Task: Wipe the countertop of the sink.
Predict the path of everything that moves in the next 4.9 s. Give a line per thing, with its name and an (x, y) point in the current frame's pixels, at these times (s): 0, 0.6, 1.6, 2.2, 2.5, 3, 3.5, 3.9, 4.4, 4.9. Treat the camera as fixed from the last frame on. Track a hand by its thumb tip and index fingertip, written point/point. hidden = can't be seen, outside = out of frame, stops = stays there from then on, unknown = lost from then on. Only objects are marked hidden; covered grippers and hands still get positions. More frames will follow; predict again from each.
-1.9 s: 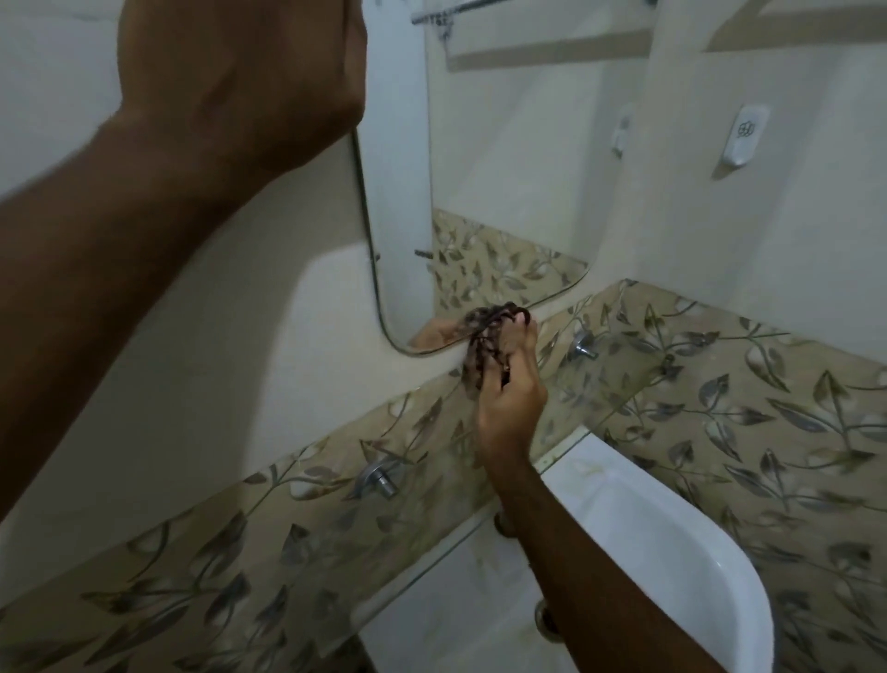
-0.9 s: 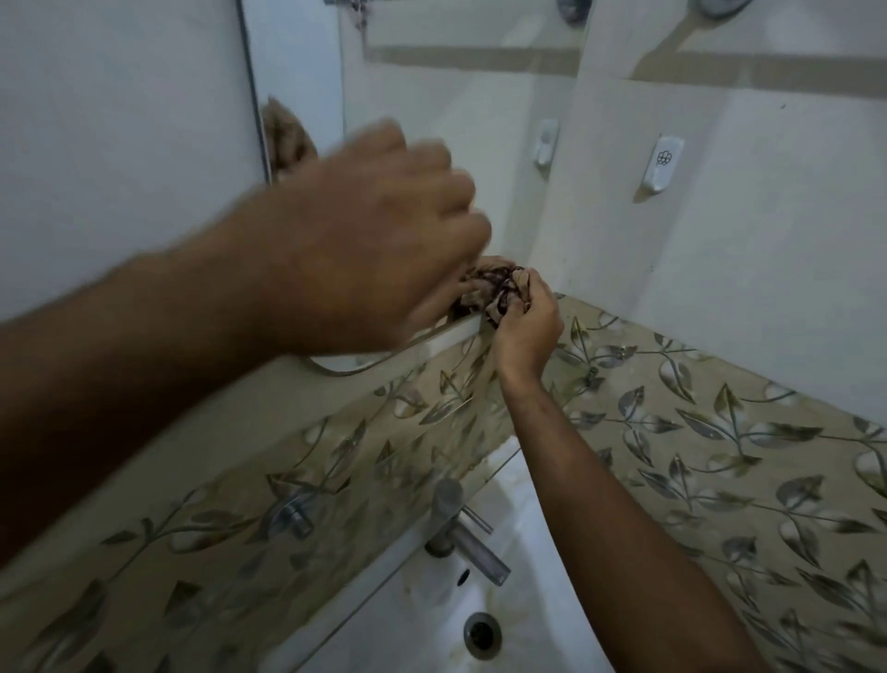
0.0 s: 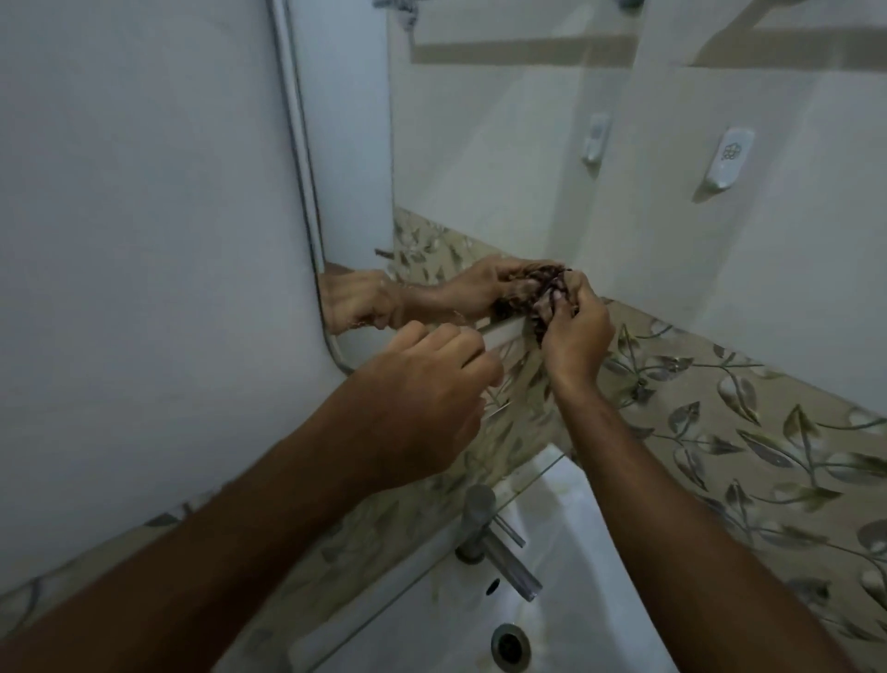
maroon striped cloth: (549, 297) (411, 459) outside (253, 603) (267, 614) (301, 592) (327, 566) (411, 498) (464, 438) (508, 421)
left hand: (484, 400)/(490, 379) (331, 531)/(319, 487) outside outside/(184, 612) outside/(178, 607) (254, 634)/(255, 566) (313, 601)/(314, 543) (381, 549)/(373, 501) (444, 505)/(434, 458) (476, 478)/(465, 437)
right hand: (560, 297)/(559, 279) (399, 431)/(423, 414) (326, 599)/(326, 625) (204, 636)/(277, 536) (249, 651)/(269, 568) (278, 614)/(296, 556) (303, 608)/(314, 550) (394, 524)/(403, 494) (452, 447)/(478, 419) (500, 426)/(517, 407)

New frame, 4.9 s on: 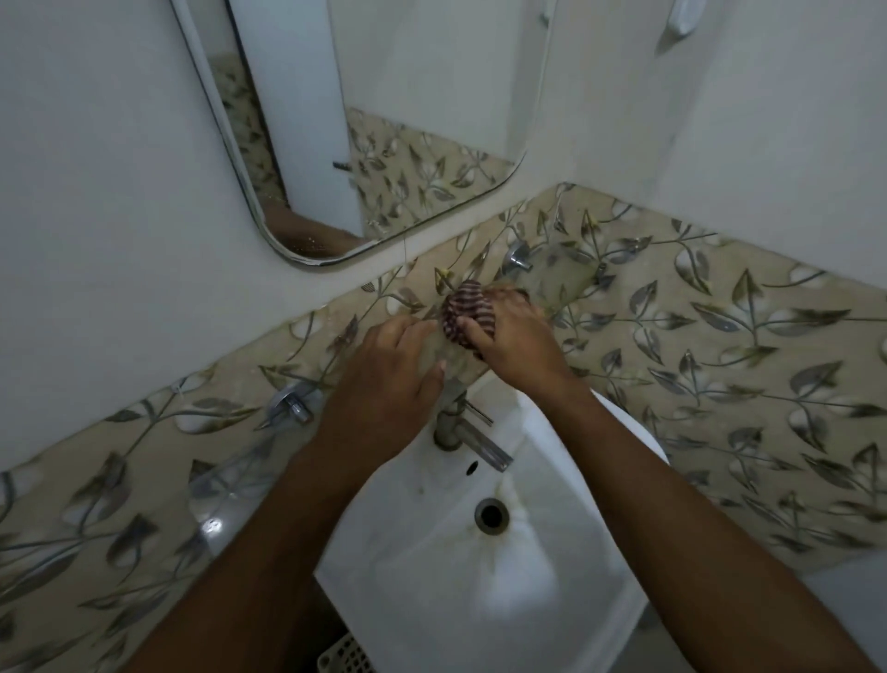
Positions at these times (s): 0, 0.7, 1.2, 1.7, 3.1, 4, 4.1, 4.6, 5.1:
maroon striped cloth: (473, 314) (495, 296) (549, 248) (545, 256) (562, 268) (476, 291) (424, 330) (436, 323) (296, 427)
left hand: (438, 360)/(427, 326) (464, 365)/(455, 333) (480, 357)/(471, 332) (489, 359)/(484, 318) (466, 368)/(456, 329) (381, 416)/(367, 373) (376, 413)/(363, 373) (276, 469)/(270, 428) (146, 505)/(158, 463)
right hand: (464, 318)/(482, 301) (496, 307)/(508, 275) (558, 273)/(581, 253) (560, 264)/(561, 250) (563, 281)/(583, 272) (469, 309)/(488, 284) (420, 355)/(438, 321) (425, 341)/(452, 320) (289, 457)/(318, 402)

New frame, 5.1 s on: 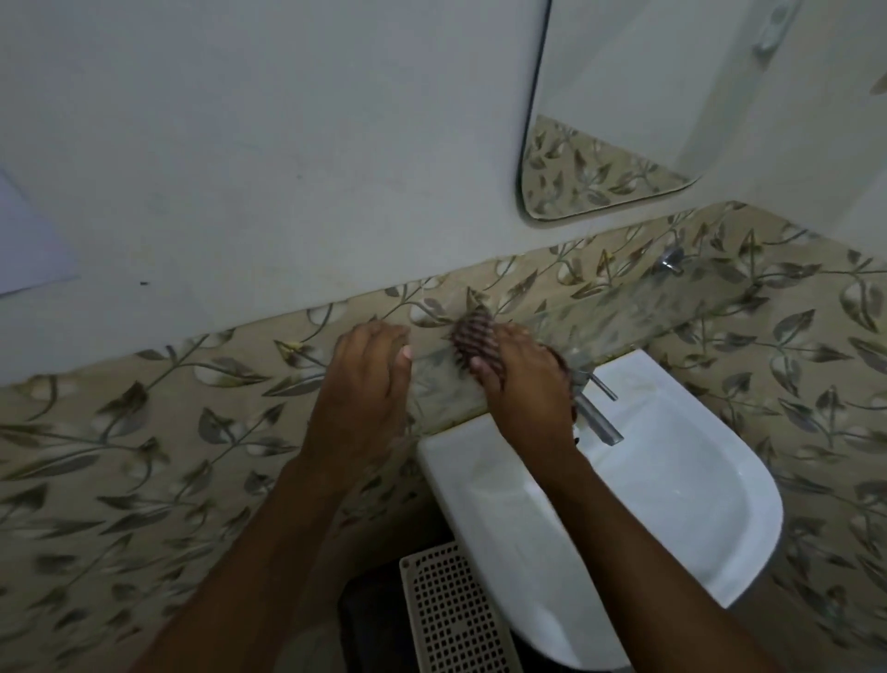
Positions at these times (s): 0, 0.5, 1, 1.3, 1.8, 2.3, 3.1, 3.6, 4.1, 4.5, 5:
maroon striped cloth: (480, 340) (447, 362) (438, 388) (471, 362) (537, 314) (496, 339) (613, 295) (625, 316) (650, 306) (704, 261) (697, 265)
left hand: (401, 350)/(402, 330) (394, 363)/(390, 342) (432, 365)/(425, 344) (452, 361)/(443, 340) (444, 361)/(437, 338) (503, 345)/(491, 322) (595, 334)/(580, 311) (633, 328)/(623, 306) (656, 310)/(653, 283) (667, 314)/(662, 288) (641, 316)/(642, 286)
right hand: (475, 358)/(494, 329) (447, 376)/(472, 340) (433, 399)/(430, 369) (462, 378)/(475, 348) (528, 326)/(554, 317) (499, 345)/(499, 314) (617, 303)/(623, 290) (615, 312)/(607, 302) (645, 306)/(645, 299) (701, 266)/(738, 262) (689, 277)/(722, 271)

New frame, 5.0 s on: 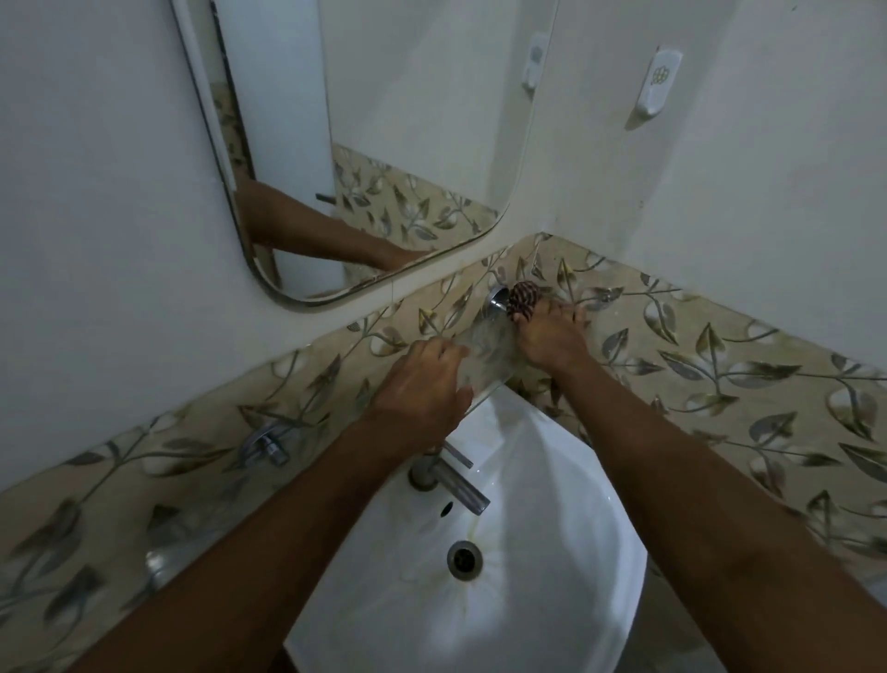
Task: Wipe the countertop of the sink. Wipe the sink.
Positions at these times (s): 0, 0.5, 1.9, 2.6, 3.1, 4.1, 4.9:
maroon striped cloth: (524, 300) (411, 369) (216, 505) (279, 583) outside (326, 548) (375, 510)
left hand: (471, 382)/(468, 344) (353, 453)/(345, 423) (167, 591)/(170, 571) (163, 650)/(161, 615) outside (326, 652)/(317, 613) (338, 651)/(332, 610)
right hand: (519, 315)/(548, 302) (413, 385)/(431, 368) (206, 545)/(250, 484) (286, 590)/(311, 513) (400, 622)/(386, 636) (329, 597)/(326, 553) (389, 551)/(375, 495)

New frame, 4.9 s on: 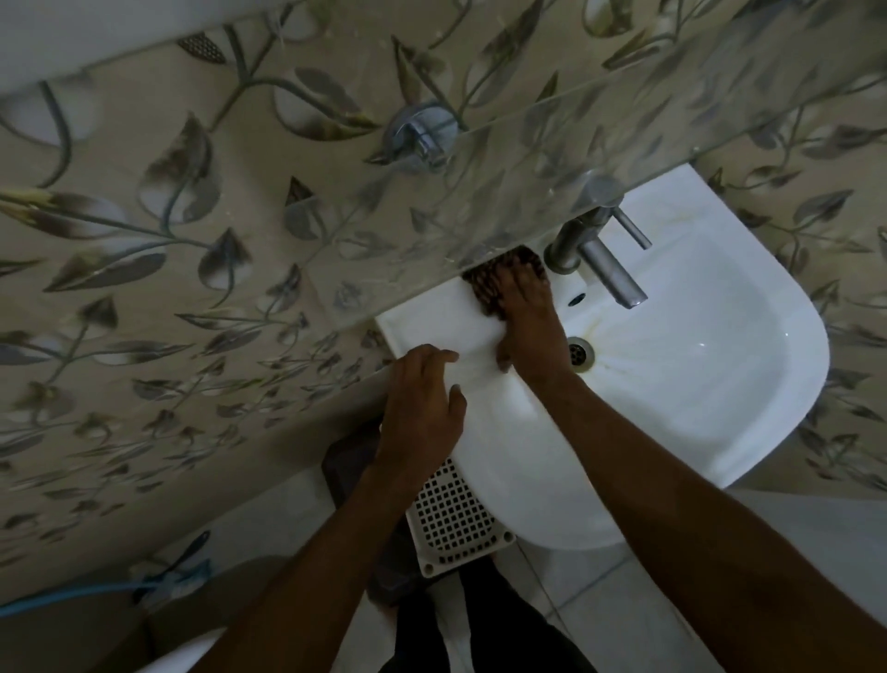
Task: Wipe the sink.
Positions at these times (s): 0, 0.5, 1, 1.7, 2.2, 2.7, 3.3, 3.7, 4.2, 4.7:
maroon striped cloth: (502, 280) (527, 270) (536, 284) (634, 248) (613, 219) (619, 217) (681, 207) (713, 245) (765, 307) (773, 317)
left hand: (455, 390)/(453, 356) (457, 392)/(459, 358) (500, 366)/(500, 328) (580, 325)/(580, 278) (594, 335)/(593, 288) (606, 340)/(607, 287) (648, 359)/(643, 295) (687, 350)/(693, 288) (710, 352)/(713, 311) (721, 352)/(724, 301)
right hand: (508, 324)/(506, 265) (538, 325)/(542, 271) (546, 336)/(546, 286) (643, 274)/(651, 240) (600, 253)/(603, 213) (626, 247)/(619, 222) (695, 237)/(710, 198) (730, 284)/(739, 240) (794, 344)/(808, 302) (779, 355)/(813, 314)

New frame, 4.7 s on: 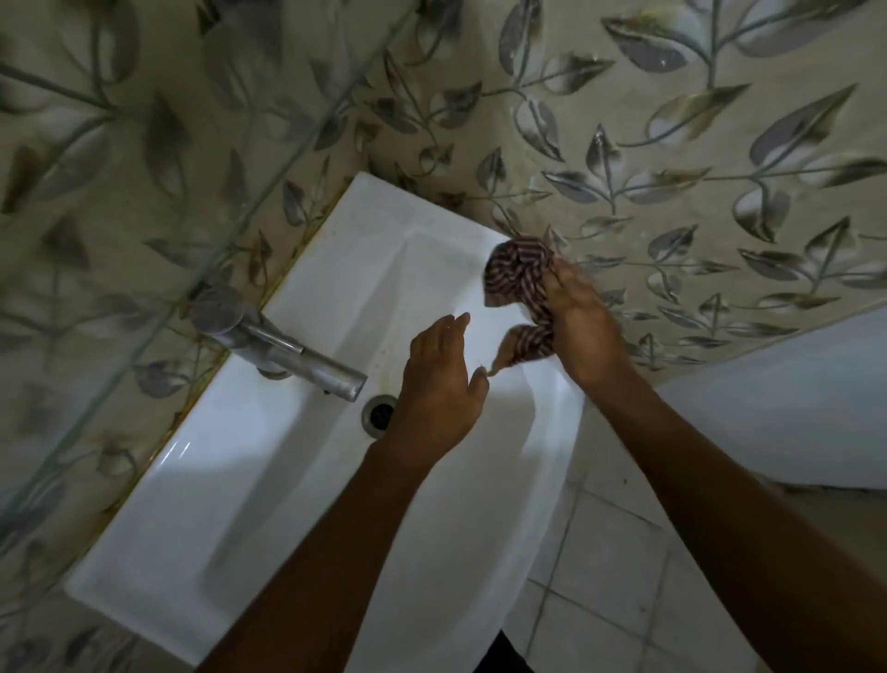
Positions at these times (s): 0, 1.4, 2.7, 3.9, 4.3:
maroon striped cloth: (523, 284) (445, 242) (515, 448) outside (207, 636)
left hand: (483, 367)/(460, 311) (479, 393)/(453, 329) (481, 561)/(464, 494) outside outside
right hand: (546, 318)/(550, 266) (479, 267)/(470, 242) (520, 476)/(532, 431) outside/(305, 616) outside/(222, 596)

